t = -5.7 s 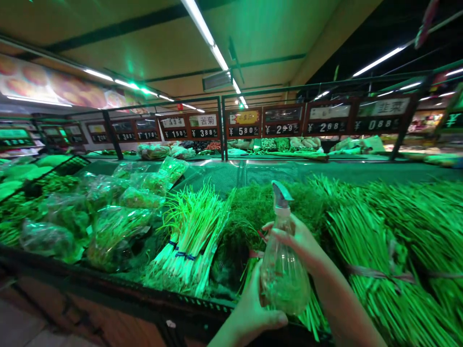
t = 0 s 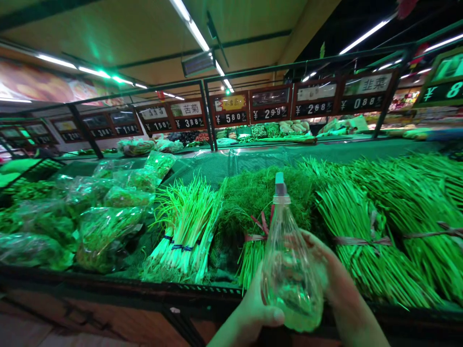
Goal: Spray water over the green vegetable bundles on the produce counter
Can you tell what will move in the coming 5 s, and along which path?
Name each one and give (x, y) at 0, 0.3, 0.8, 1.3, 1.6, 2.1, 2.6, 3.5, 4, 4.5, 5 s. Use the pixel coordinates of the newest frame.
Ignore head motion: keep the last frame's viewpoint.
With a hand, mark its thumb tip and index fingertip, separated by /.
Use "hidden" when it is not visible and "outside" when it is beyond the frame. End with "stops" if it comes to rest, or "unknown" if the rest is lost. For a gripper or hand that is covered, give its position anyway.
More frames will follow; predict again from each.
clear plastic spray bottle: (289, 267) (276, 246) (261, 239) (272, 232) (276, 228) (283, 229) (287, 231) (267, 236) (250, 241) (264, 239) (297, 235)
left hand: (280, 325)/(286, 259) (281, 292)/(266, 243) (268, 276)/(255, 239) (280, 263)/(270, 233) (281, 259)/(271, 233) (290, 260)/(279, 231) (297, 262)/(286, 232) (281, 276)/(269, 237) (263, 282)/(255, 242) (279, 276)/(265, 238) (306, 269)/(292, 238)
right hand: (315, 235)/(293, 221) (268, 218)/(268, 202) (249, 209)/(250, 200) (256, 199)/(259, 198) (260, 198)/(263, 195) (267, 197)/(270, 197) (271, 199)/(273, 199) (248, 208)/(252, 204) (229, 211)/(232, 206) (246, 209)/(250, 204) (280, 202)/(284, 202)

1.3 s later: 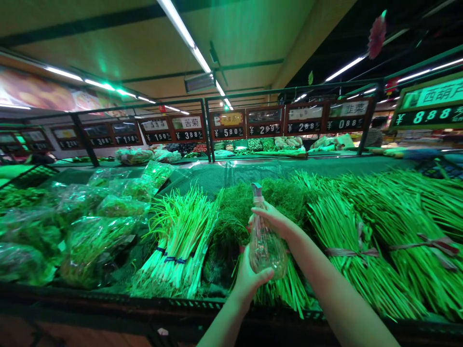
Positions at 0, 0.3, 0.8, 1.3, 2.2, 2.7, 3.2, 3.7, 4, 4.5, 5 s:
clear plastic spray bottle: (265, 242) (269, 238) (276, 239) (279, 241) (261, 246) (244, 251) (258, 248) (289, 245) (296, 247) (269, 233) (255, 225)
left hand: (272, 271)/(264, 243) (274, 268)/(265, 244) (282, 268)/(273, 241) (288, 270)/(279, 242) (273, 283)/(262, 246) (256, 289)/(249, 251) (271, 284)/(259, 248) (297, 277)/(285, 248) (302, 279)/(293, 252) (270, 258)/(268, 237) (256, 253)/(259, 231)
right hand: (251, 209)/(254, 209) (254, 209)/(257, 206) (262, 208)/(264, 208) (265, 210)/(267, 210) (244, 218)/(248, 214) (225, 221)/(228, 216) (242, 219)/(245, 215) (273, 213)/(277, 212) (280, 215)/(284, 215) (256, 205)/(260, 205) (245, 202)/(251, 200)

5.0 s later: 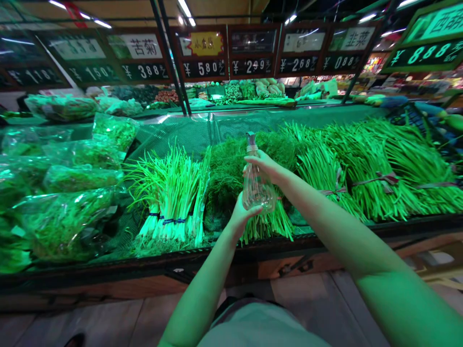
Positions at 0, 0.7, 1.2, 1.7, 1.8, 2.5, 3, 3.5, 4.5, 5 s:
clear plastic spray bottle: (257, 182) (283, 180) (286, 179) (259, 181) (254, 182) (269, 180) (294, 180) (282, 179) (237, 189) (238, 200)
left hand: (263, 207)/(259, 187) (288, 204)/(281, 184) (292, 203)/(284, 184) (269, 205)/(260, 186) (265, 206)/(257, 187) (277, 204)/(267, 184) (300, 204)/(293, 186) (286, 202)/(282, 185) (244, 215)/(239, 196) (243, 229)/(237, 206)
right hand: (244, 159)/(249, 157) (270, 155)/(274, 155) (273, 154)/(276, 155) (244, 156)/(248, 155) (239, 157)/(242, 156) (256, 155)/(260, 155) (283, 156)/(287, 155) (270, 155)/(274, 154) (220, 168)/(225, 164) (221, 178)/(226, 173)

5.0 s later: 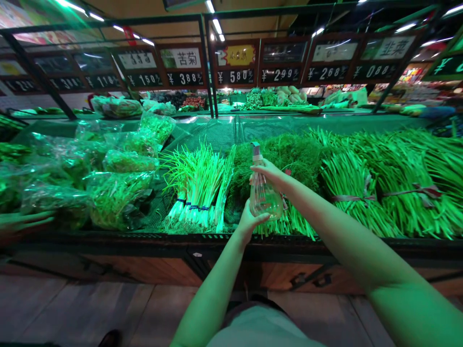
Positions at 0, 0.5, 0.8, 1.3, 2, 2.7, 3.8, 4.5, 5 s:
clear plastic spray bottle: (264, 190) (276, 191) (292, 187) (332, 184) (320, 185) (332, 194) (428, 192) (392, 198) (361, 203)
left hand: (269, 215)/(261, 197) (281, 215)/(273, 197) (300, 212)/(287, 192) (345, 205)/(327, 189) (342, 207)/(314, 188) (361, 215)/(322, 196) outside/(425, 196) (455, 236)/(397, 206) (412, 242)/(359, 208)
right hand: (250, 169)/(254, 165) (265, 168)/(268, 167) (280, 164)/(284, 163) (315, 159)/(318, 160) (302, 163)/(302, 159) (310, 171)/(310, 169) (398, 168)/(404, 166) (359, 172)/(363, 171) (330, 174)/(332, 171)

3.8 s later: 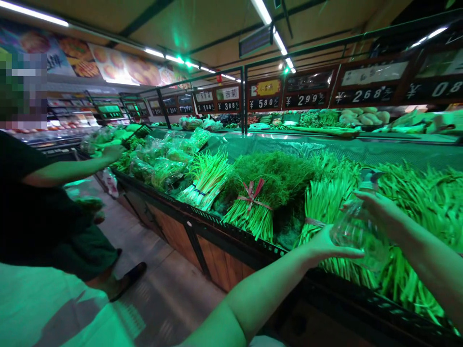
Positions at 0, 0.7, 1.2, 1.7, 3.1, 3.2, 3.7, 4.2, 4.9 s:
clear plastic spray bottle: (363, 227) (298, 210) (264, 204) (261, 197) (355, 210) (362, 211) (426, 223) outside (445, 229)
left hand: (368, 257)/(364, 231) (296, 239)/(301, 219) (261, 230)/(266, 209) (259, 220)/(261, 199) (367, 237)/(349, 214) (378, 238)/(356, 213) (455, 258)/(414, 228) outside outside/(428, 234)
right hand: (352, 197)/(354, 195) (292, 186)/(293, 186) (257, 180)/(262, 178) (255, 174)/(259, 173) (339, 179)/(343, 179) (345, 180)/(350, 179) (402, 186)/(408, 185) outside (417, 190)/(413, 188)

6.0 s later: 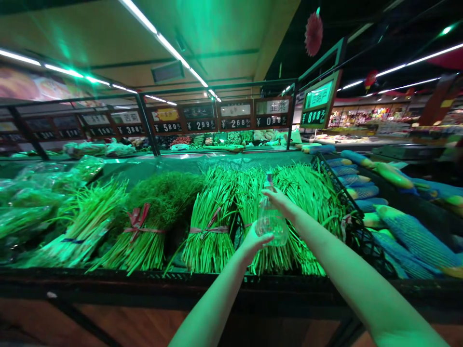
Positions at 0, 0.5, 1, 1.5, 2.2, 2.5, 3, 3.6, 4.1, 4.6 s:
clear plastic spray bottle: (271, 216) (255, 222) (248, 222) (241, 224) (224, 218) (229, 219) (234, 221) (235, 223) (247, 216) (262, 219)
left hand: (273, 236)/(269, 221) (256, 240)/(253, 224) (247, 247)/(246, 226) (240, 244)/(242, 225) (218, 234)/(224, 218) (222, 237)/(229, 221) (225, 238)/(233, 220) (229, 239)/(233, 224) (242, 234)/(246, 220) (258, 235)/(261, 219)
right hand: (261, 192)/(264, 192) (245, 195)/(248, 195) (239, 198)/(243, 197) (233, 199)/(239, 197) (217, 194)/(224, 194) (222, 194)/(228, 194) (225, 193)/(233, 193) (226, 196)/(232, 195) (239, 192)/(244, 192) (257, 192)/(261, 190)

